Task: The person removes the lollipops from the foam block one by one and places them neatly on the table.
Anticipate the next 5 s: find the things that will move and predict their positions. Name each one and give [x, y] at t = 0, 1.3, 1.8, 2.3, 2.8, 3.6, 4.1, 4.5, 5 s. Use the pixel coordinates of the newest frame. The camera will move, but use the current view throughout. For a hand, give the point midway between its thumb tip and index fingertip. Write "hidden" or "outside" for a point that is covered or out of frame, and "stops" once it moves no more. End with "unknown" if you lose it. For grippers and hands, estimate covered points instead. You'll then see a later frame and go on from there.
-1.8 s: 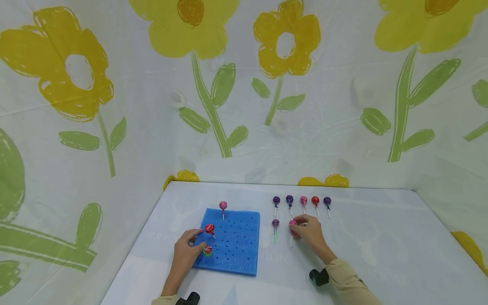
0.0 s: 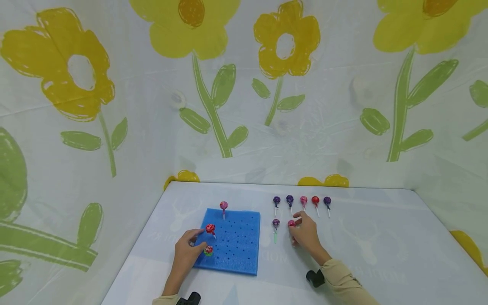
pink lollipop: [223, 206] [223, 206] [223, 206] [223, 206] [220, 208] [226, 205] [237, 203] [248, 201] [259, 200]
right hand: [291, 224] [265, 210] [247, 207] [227, 205] [215, 210] [222, 206] [234, 203] [244, 201] [256, 200]

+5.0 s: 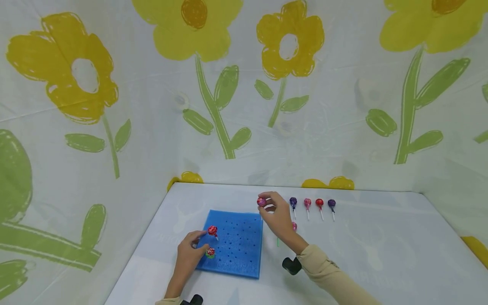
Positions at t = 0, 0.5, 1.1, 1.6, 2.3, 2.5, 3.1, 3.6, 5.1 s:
pink lollipop: [262, 202] [276, 206] [288, 208] [297, 213] [307, 224] [309, 226] stops
right hand: [258, 202] [272, 205] [284, 208] [293, 212] [304, 223] [305, 225] [307, 228] [307, 227] [245, 223]

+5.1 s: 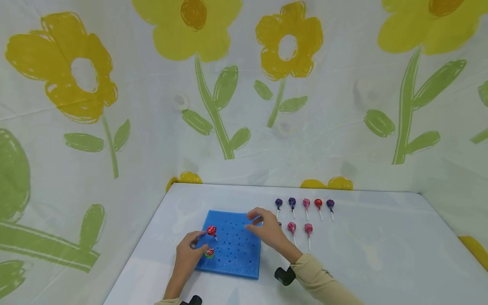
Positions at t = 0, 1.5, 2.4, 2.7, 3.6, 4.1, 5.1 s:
red lollipop: [211, 231] [210, 233] [225, 219] [233, 215] [268, 209] [285, 210] [310, 212]
right hand: [244, 223] [205, 236] [218, 220] [227, 217] [264, 210] [281, 209] [306, 211]

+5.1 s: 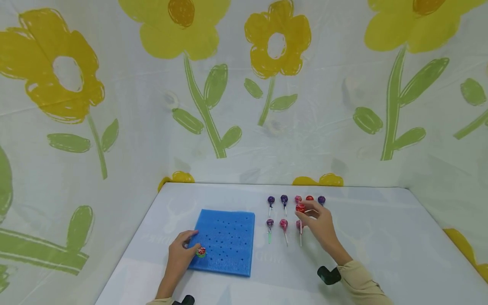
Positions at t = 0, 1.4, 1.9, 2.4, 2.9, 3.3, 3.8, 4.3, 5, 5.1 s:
red lollipop: [300, 208] [313, 222] [313, 223] stops
right hand: [297, 208] [311, 225] [312, 225] [301, 218] [278, 220] [260, 224] [238, 235] [213, 246] [195, 255] [194, 255]

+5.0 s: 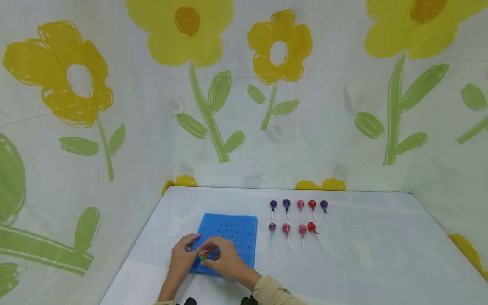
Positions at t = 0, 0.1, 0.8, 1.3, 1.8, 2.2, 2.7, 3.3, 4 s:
green and red lollipop: [203, 254] [203, 254] [207, 243] [218, 234] [233, 228] [248, 222] [264, 218] [284, 215] [304, 214]
right hand: [198, 257] [197, 257] [201, 244] [213, 235] [229, 228] [244, 223] [261, 218] [280, 215] [300, 214]

